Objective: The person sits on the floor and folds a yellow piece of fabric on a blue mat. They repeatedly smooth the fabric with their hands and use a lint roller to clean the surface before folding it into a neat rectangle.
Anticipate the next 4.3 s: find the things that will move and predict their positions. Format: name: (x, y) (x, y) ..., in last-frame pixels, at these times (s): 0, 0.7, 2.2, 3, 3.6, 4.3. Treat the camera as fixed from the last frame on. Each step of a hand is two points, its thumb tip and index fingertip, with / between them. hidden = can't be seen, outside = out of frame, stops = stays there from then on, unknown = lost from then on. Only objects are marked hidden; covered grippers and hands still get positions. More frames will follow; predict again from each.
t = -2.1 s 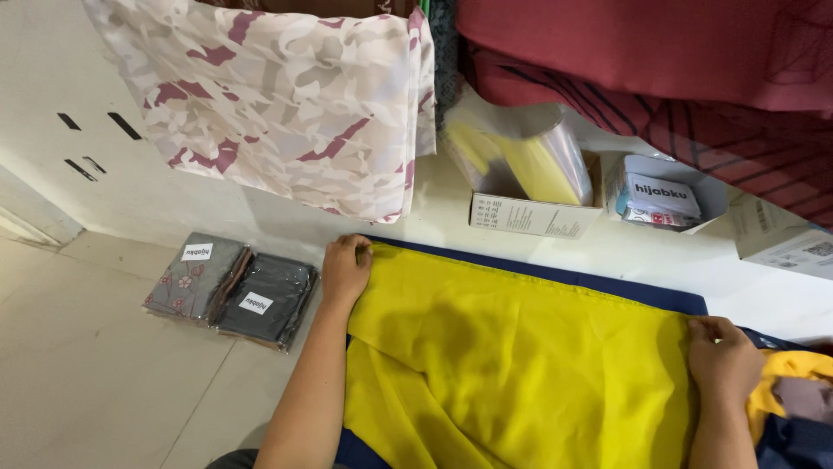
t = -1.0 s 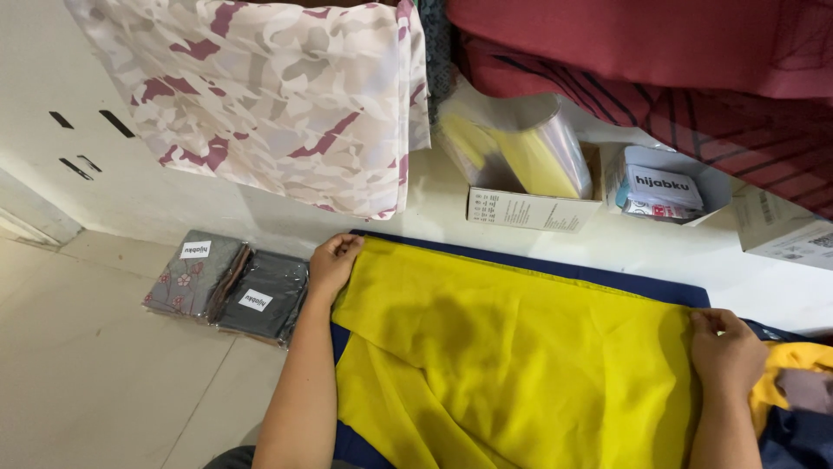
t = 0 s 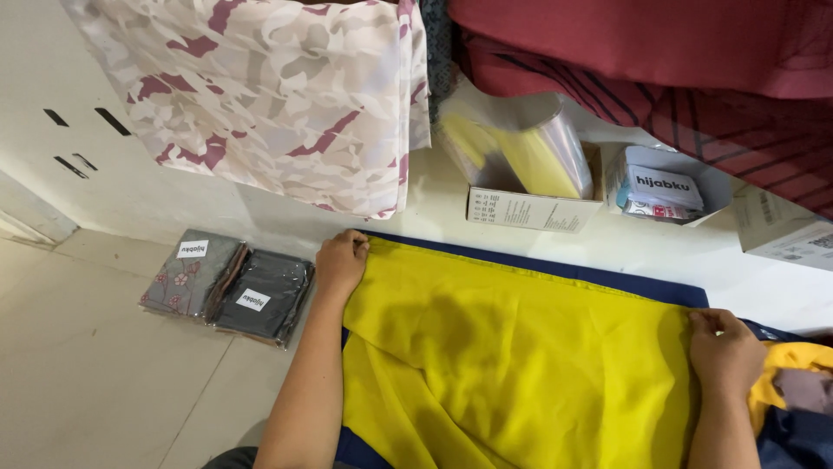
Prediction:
yellow fabric: (515, 365) (516, 363) (487, 361) (486, 359) (489, 397) outside
left hand: (364, 244)/(365, 241) (361, 237)/(360, 235) (349, 240)/(347, 235) (349, 241)/(356, 226) (294, 252)/(298, 252) outside
right hand: (696, 315)/(697, 316) (699, 316)/(697, 316) (684, 320)/(685, 323) (713, 320)/(725, 301) (799, 381)/(795, 371) unknown

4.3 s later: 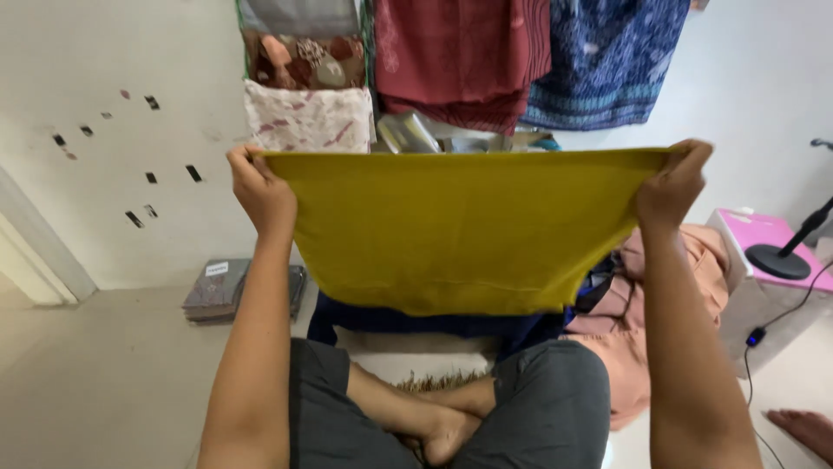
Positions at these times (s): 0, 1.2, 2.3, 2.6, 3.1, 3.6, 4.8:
yellow fabric: (449, 232) (443, 265) stops
lint roller with teal handle: (544, 143) (544, 143) (544, 143) (544, 143) (544, 143) (544, 143) (541, 191)
left hand: (253, 157)/(258, 156) (324, 211)/(329, 206) (402, 251)/(392, 239) (402, 254)/(391, 241) (340, 253)/(338, 249) (297, 292)/(298, 293) (334, 294)/(334, 295)
right hand: (676, 173)/(679, 155) (550, 207)/(553, 200) (449, 256)/(449, 241) (532, 237)/(552, 229) (581, 307)/(593, 301) (597, 335)/(591, 329) (556, 216)/(572, 203)

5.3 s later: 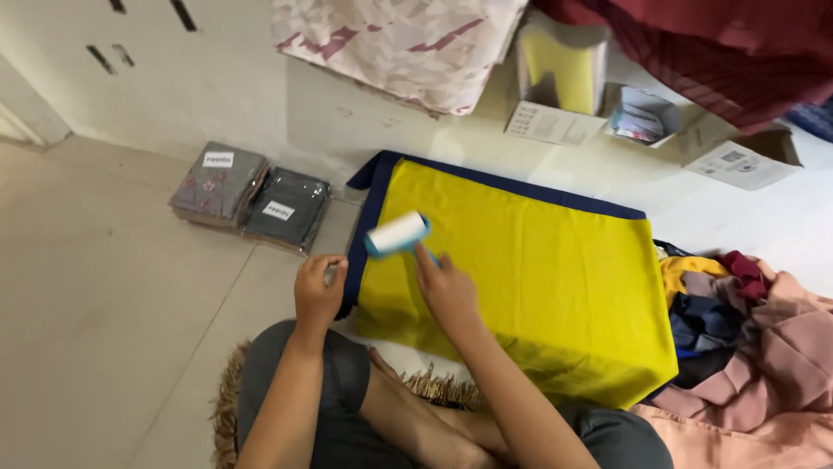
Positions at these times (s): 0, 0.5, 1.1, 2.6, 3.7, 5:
lint roller with teal handle: (406, 242) (433, 288) (448, 224) (501, 221) (542, 235) (604, 329)
left hand: (346, 261)/(344, 262) (354, 259)/(351, 253) (400, 263)/(386, 237) (399, 266)/(385, 237) (399, 266)/(384, 238) (395, 266)/(379, 240)
right hand: (419, 269)/(413, 245) (452, 326)/(444, 299) (457, 251)/(458, 229) (503, 245)/(512, 225) (541, 264)/(551, 244) (606, 375)/(624, 350)

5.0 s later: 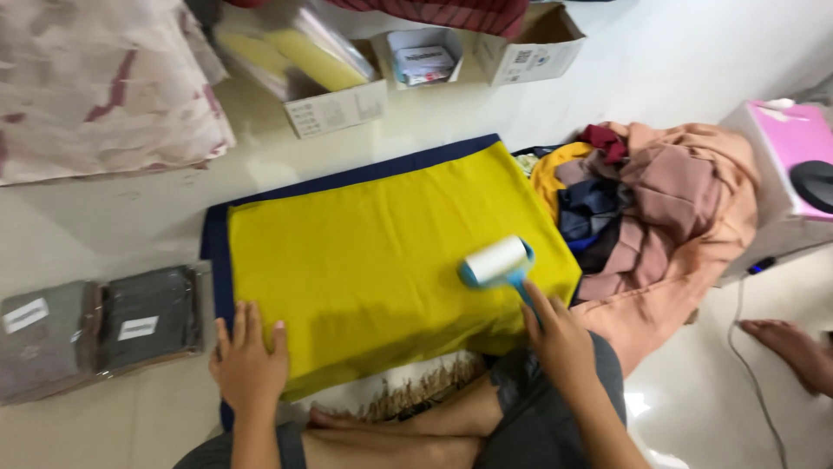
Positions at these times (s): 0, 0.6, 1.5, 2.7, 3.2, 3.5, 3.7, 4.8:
lint roller with teal handle: (502, 270) (494, 182) (546, 243) (569, 268) (582, 33) (552, 29) (567, 46) (567, 46)
left hand: (278, 324)/(251, 304) (283, 324)/(254, 306) (274, 318)/(246, 308) (276, 318)/(245, 306) (278, 317)/(247, 295) (288, 315)/(278, 303) (278, 317)/(249, 295) (227, 216)/(217, 219)
right hand: (523, 312)/(526, 281) (506, 205)/(509, 186) (563, 278)/(569, 249) (595, 304)/(594, 276) (626, 74)/(617, 55) (575, 37)/(584, 9) (616, 23)/(604, 27) (498, 154)/(503, 155)

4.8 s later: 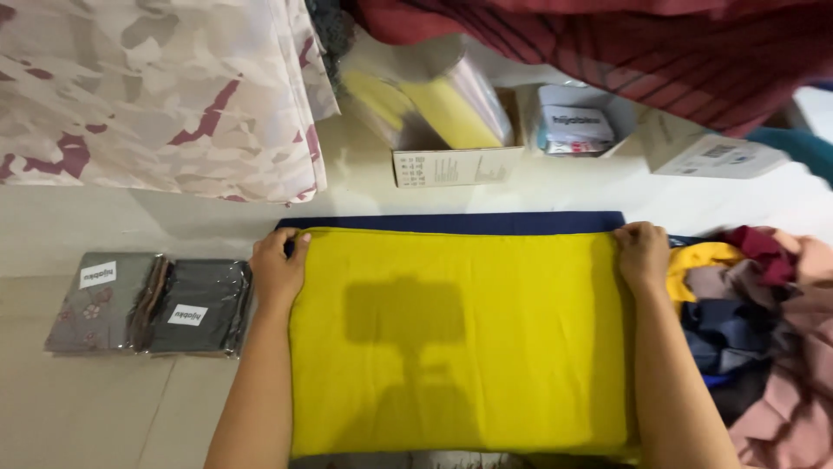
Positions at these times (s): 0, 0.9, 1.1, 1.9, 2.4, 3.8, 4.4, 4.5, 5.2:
yellow fabric: (462, 345) outside outside outside (494, 446) (471, 421) (468, 423) (468, 423) (467, 405)
left hand: (306, 235)/(296, 234) (242, 458)/(238, 453) outside outside (228, 331)/(219, 323) outside outside/(271, 465) (275, 420)/(264, 399) (292, 361)/(287, 350)
right hand: (617, 230)/(622, 232) (779, 442)/(774, 432) outside outside/(717, 462) (816, 346)/(797, 338) outside (736, 453)/(731, 450) (710, 400)/(715, 386) (669, 351)/(671, 350)

